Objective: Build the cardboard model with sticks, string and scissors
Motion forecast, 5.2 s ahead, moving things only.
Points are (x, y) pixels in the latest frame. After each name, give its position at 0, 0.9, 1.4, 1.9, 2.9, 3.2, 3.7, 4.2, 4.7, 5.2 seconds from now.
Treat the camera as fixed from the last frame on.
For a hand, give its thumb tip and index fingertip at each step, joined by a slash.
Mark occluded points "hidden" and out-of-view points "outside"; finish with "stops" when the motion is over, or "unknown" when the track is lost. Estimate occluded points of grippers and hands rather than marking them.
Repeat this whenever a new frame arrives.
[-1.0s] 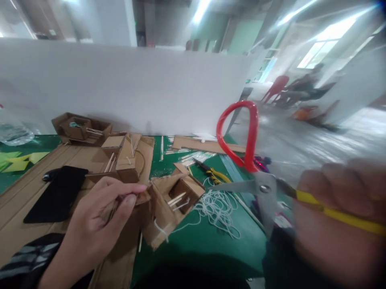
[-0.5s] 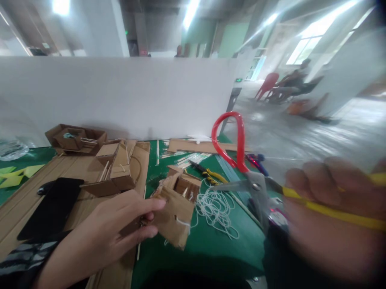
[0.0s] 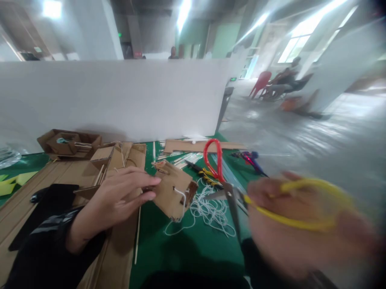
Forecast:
scissors with red and yellow handles: hidden hidden hidden hidden (185, 177) (178, 180) (177, 178) stops
cardboard box model with sticks and string: (173, 191) (171, 215) (169, 231) (172, 213) (168, 228) stops

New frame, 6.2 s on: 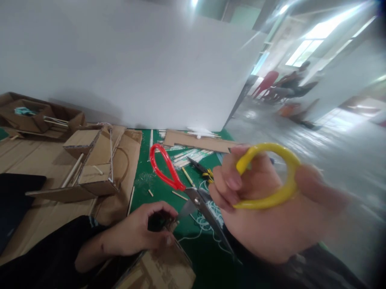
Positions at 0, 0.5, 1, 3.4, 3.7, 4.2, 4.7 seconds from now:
scissors with red and yellow handles: (197, 199) (201, 204) (203, 202) hidden (200, 208) (199, 203) (201, 204)
left hand: (174, 241)/(176, 220) (177, 226)/(178, 221) (179, 227)/(178, 224) (174, 224)/(179, 225) stops
right hand: (317, 157)/(243, 152) (325, 170)/(250, 162) (325, 163)/(246, 160) unknown

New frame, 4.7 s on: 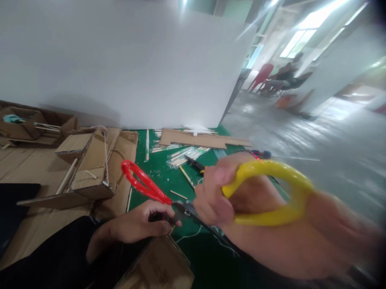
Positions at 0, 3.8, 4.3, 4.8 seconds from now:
scissors with red and yellow handles: (188, 211) hidden (198, 249) (191, 262)
cardboard box model with sticks and string: (160, 261) (155, 275) (153, 278) (153, 280)
left hand: (174, 227)/(179, 226) (171, 229)/(166, 234) stops

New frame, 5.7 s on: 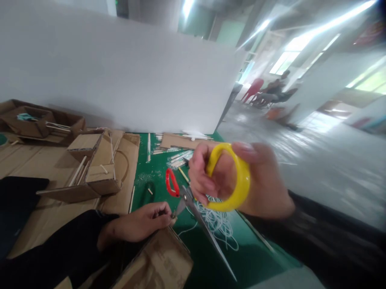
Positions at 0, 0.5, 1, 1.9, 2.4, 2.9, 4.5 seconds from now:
scissors with red and yellow handles: (189, 197) (193, 203) (196, 208) (200, 202) (198, 202) (197, 202) (201, 209)

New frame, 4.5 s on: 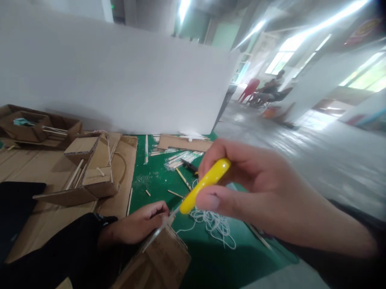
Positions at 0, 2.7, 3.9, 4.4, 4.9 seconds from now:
scissors with red and yellow handles: (184, 205) (184, 199) (181, 197) (186, 201) (185, 208)
left hand: (170, 215)/(168, 222) (163, 197)/(161, 211) (172, 228)/(174, 214) (171, 230)/(174, 215) unknown
right hand: (191, 196)/(209, 183) (219, 154)/(210, 160) (216, 153)/(202, 146) (227, 177)/(217, 183) (231, 215)/(208, 199)

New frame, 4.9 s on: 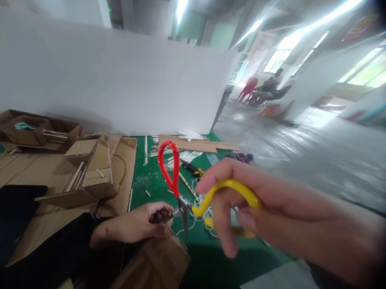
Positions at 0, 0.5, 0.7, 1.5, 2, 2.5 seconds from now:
scissors with red and yellow handles: (184, 207) (188, 193) (189, 189) (186, 191) (185, 192) (194, 185)
right hand: (229, 213)/(206, 198) (231, 161)/(209, 169) (223, 156)/(202, 166) (210, 153)/(200, 159) (192, 159)/(175, 131) (230, 141)/(215, 131)

